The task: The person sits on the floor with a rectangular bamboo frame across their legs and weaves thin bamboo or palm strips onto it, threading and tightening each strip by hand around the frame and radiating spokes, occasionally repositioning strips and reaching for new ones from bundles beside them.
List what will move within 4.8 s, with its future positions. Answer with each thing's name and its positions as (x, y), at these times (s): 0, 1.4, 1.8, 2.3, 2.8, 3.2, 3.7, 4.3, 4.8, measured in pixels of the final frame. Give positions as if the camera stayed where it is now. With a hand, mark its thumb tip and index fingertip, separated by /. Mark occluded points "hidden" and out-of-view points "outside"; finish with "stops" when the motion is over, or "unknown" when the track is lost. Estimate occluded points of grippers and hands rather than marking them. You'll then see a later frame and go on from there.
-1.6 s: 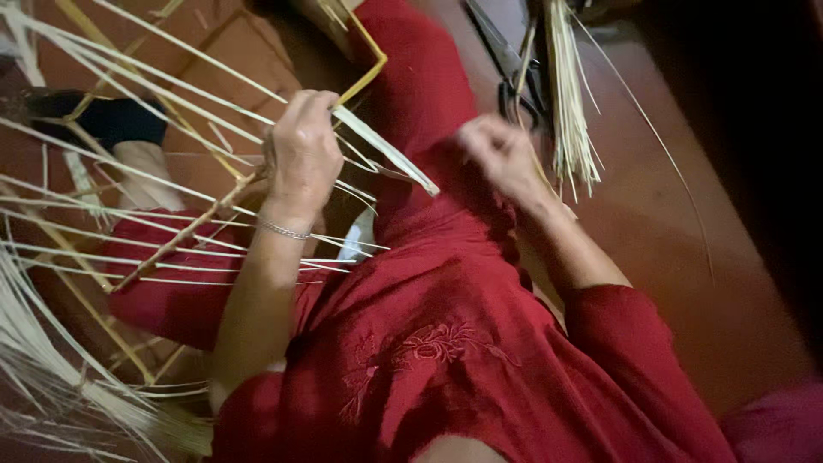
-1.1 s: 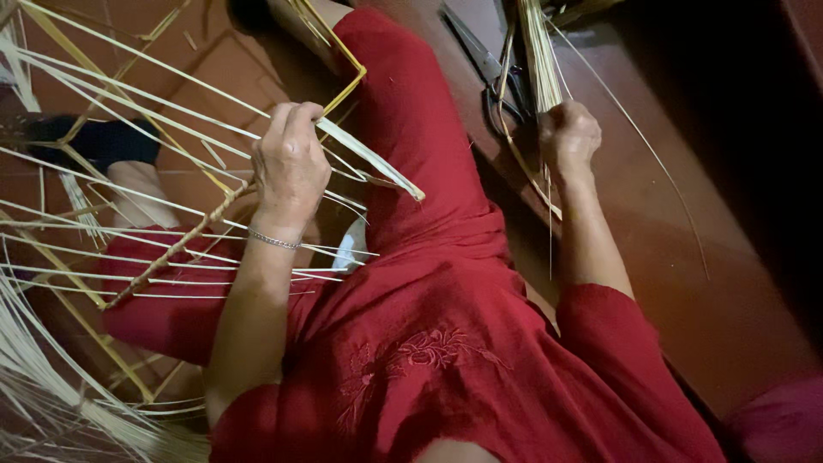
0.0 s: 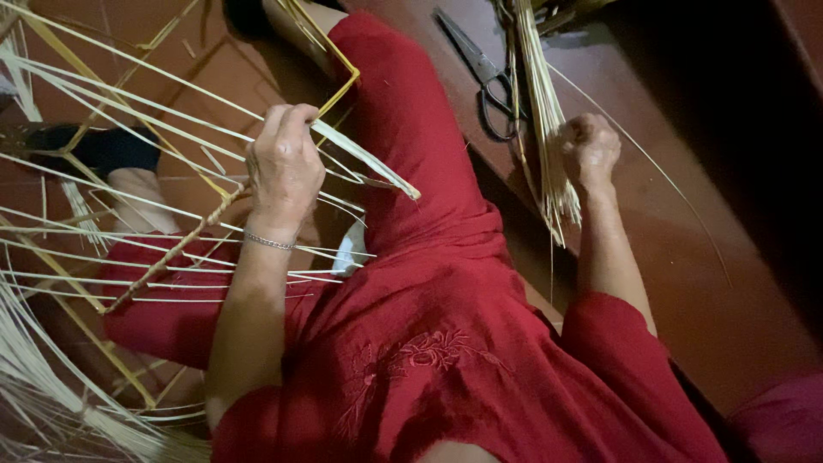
rectangular yellow frame with spokes: (174, 126) (154, 127) (134, 129) (162, 114) (158, 123) (164, 123) (164, 121) stops
flat palm binding strip: (368, 157) (369, 147) (355, 125) (402, 133) (409, 103) (411, 86) (351, 57) (294, 43) (343, 108)
thin pale bamboo strip: hidden (481, 40) (218, 70) (131, 90) (281, 288) (267, 54) (233, 53) (258, 51) (254, 47)
left hand: (303, 120)/(313, 111) (315, 115)/(311, 94) (301, 118)/(308, 116) (234, 62)/(239, 45) (263, 71)/(264, 64) (306, 82)/(308, 75) (324, 96)/(313, 90) (326, 92)/(325, 83) (326, 91)/(323, 94)
right hand: (568, 115)/(568, 120) (503, 126)/(500, 118) (386, 134)/(378, 131) (404, 131)/(401, 144) (414, 98)/(417, 125) (414, 77)/(406, 107) outside/(325, 15) (356, 110)/(355, 102) (348, 113)/(350, 103)

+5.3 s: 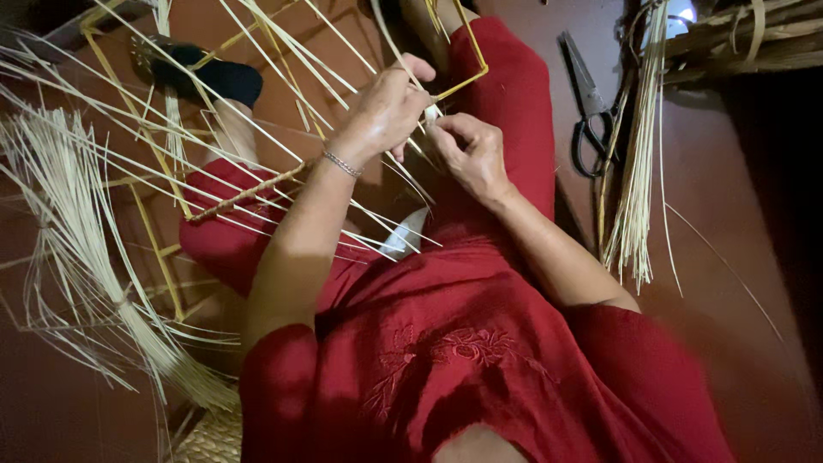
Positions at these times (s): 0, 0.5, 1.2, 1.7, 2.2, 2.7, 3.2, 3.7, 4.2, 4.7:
flat palm binding strip: (433, 116) (454, 119) (539, 113) (499, 56) (459, 104) (502, 98) (462, 102) (480, 123) (497, 175) (493, 170)
thin pale bamboo strip: (386, 32) (387, 32) (352, 48) (346, 42) (346, 36) (346, 35) (347, 32) (391, 48) stops
left hand: (425, 95)/(427, 83) (436, 89)/(435, 92) (443, 101)/(435, 78) (437, 103)/(441, 90) (444, 100)/(448, 96) (442, 92)/(448, 76) (450, 98)/(457, 96) (407, 111)/(392, 85) (438, 102)/(448, 95) (432, 104)/(441, 97)
right hand: (434, 130)/(435, 129) (467, 122)/(466, 131) (525, 38)/(510, 53) outside/(458, 3) (472, 114)/(473, 111) (490, 29)/(477, 33) (484, 84)/(480, 85) (489, 137)/(501, 144) (532, 173)/(528, 172) (634, 158)/(637, 164)

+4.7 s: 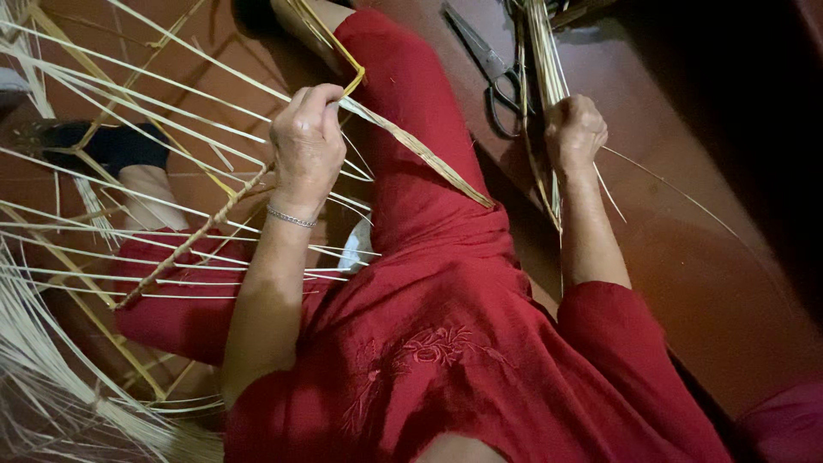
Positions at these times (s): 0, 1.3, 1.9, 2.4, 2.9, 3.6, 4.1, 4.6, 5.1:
rectangular yellow frame with spokes: (174, 122) (172, 121) (170, 105) stops
thin pale bamboo strip: hidden (724, 45) (456, 75) (460, 62) (530, 61) (632, 59) stops
thin pale bamboo strip: hidden hidden hidden hidden hidden hidden hidden (575, 85) (637, 109)
left hand: (332, 100)/(338, 91) (343, 85)/(346, 62) (440, 148)/(447, 139) (441, 154)/(443, 154) (406, 162)/(411, 154) (389, 183)/(394, 176) (387, 185)/(392, 178) (388, 185)/(392, 178) (407, 182)/(411, 176)
right hand: (555, 95)/(559, 100) (661, 158)/(660, 149) (469, 39)/(470, 23) (449, 86)/(444, 74) (564, 41)/(555, 20) (572, 89)/(571, 81) (585, 80)/(582, 90) (607, 163)/(605, 158) (659, 246)/(658, 239)

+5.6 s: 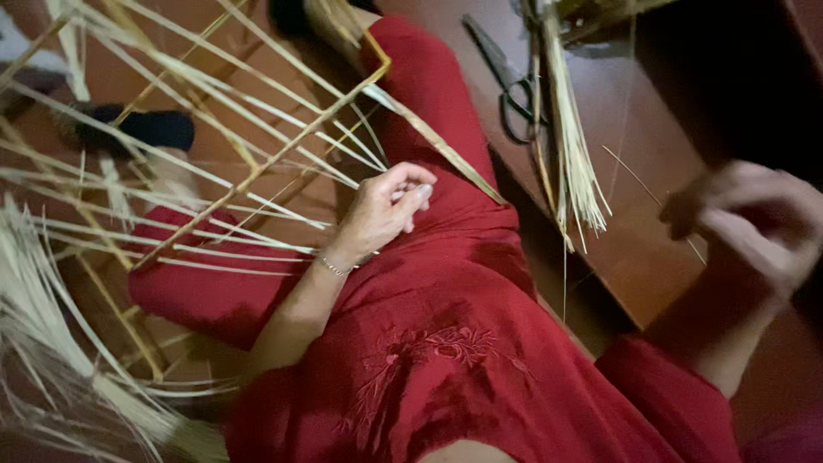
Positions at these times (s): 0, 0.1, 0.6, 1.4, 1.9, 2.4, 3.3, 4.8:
flat palm binding strip: (437, 141) (437, 141) (430, 125) (449, 142) (444, 115) (420, 92) (389, 95) (426, 33)
thin pale bamboo strip: (533, 126) (499, 123) (120, 87) (318, 6) (319, 13) (272, 22) (252, 35) (273, 32)
left hand: (425, 188)/(432, 178) (422, 176)/(429, 160) (233, 110)/(232, 99) (324, 19)/outside (347, 46)/(339, 38) (359, 74)/(347, 61) (368, 73)/(370, 77) (388, 72)/(379, 47)
right hand: (692, 212)/(691, 206) (595, 176)/(595, 166) (418, 115)/(417, 102) (430, 115)/(429, 120) (429, 74)/(423, 89) (391, 28)/(375, 33) (390, 96)/(391, 91) (432, 9)/(419, 28)

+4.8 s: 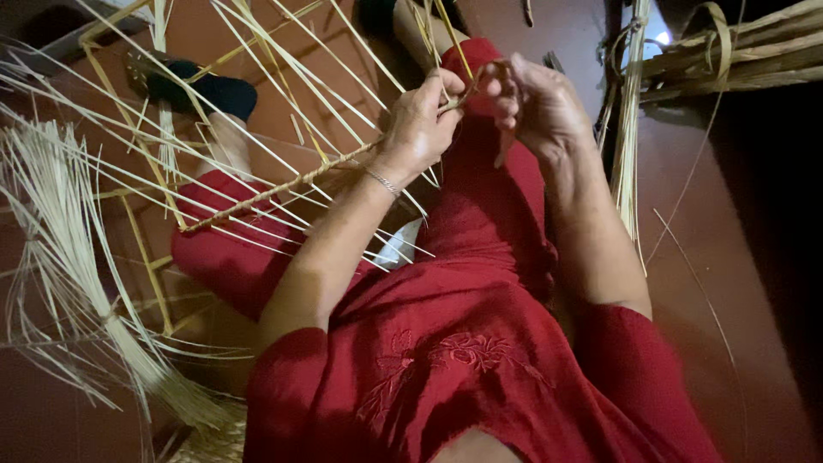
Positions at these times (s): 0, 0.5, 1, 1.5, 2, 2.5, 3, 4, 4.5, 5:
rectangular yellow frame with spokes: (273, 87) (274, 86) (273, 85) (274, 86) (273, 86) (272, 87) (274, 86) (282, 73) (289, 69) (271, 75)
flat palm binding strip: (502, 77) (447, 44) (478, 77) (507, 108) (468, 53) (468, 110) (518, 123) (473, 68) (474, 75) (467, 68)
thin pale bamboo strip: (366, 49) (365, 46) (358, 44) (353, 43) (357, 45) (352, 44) (352, 42) (415, 19) outside (409, 17)
left hand: (459, 105)/(458, 82) (448, 109)/(451, 92) (459, 102)/(461, 110) (461, 100)/(455, 77) (456, 101)/(457, 88) (468, 101)/(466, 101) (466, 99)/(466, 100) (468, 92)/(458, 96) (469, 101)/(456, 110) (463, 92)/(452, 99)
right hand: (515, 60)/(498, 73) (449, 23)/(442, 37) (493, 65)/(490, 78) (504, 98)/(497, 111) (487, 29)/(462, 49) (476, 118)/(479, 109) (509, 89)/(509, 111) (462, 59)/(460, 52) (462, 72)/(464, 58) (458, 73)/(466, 30)

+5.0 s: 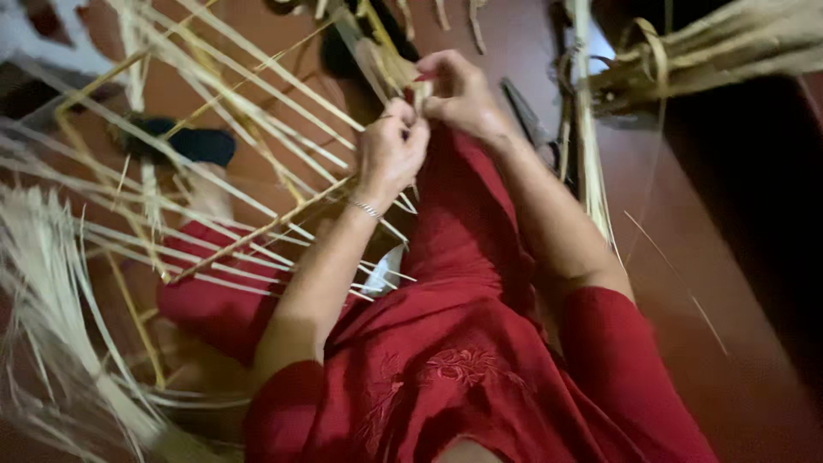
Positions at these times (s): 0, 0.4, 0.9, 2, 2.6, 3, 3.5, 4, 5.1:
rectangular yellow frame with spokes: (238, 122) (224, 100) (238, 115) (247, 134) (271, 136) stops
flat palm binding strip: (420, 96) (417, 84) (430, 102) (444, 166) (452, 182) stops
thin pale bamboo strip: (360, 58) (300, 69) (313, 79) (354, 72) (318, 79) stops
thin pale bamboo strip: hidden hidden hidden hidden hidden (613, 120) (604, 147) (603, 148) (611, 147)
left hand: (421, 117)/(412, 125) (421, 104)/(412, 109) (432, 112)/(418, 104) (427, 124)/(410, 104) (384, 184)/(358, 145) (400, 197)/(396, 171) (407, 202)/(406, 181) (409, 203)/(408, 181) (412, 203)/(412, 183)
right hand: (415, 101)/(417, 62) (428, 95)/(424, 71) (465, 106)/(463, 94) (467, 214)/(469, 206) (645, 151)/(658, 134) (601, 134)/(612, 123) (616, 201)/(618, 197) (625, 213)/(626, 208) (638, 211)/(634, 206)

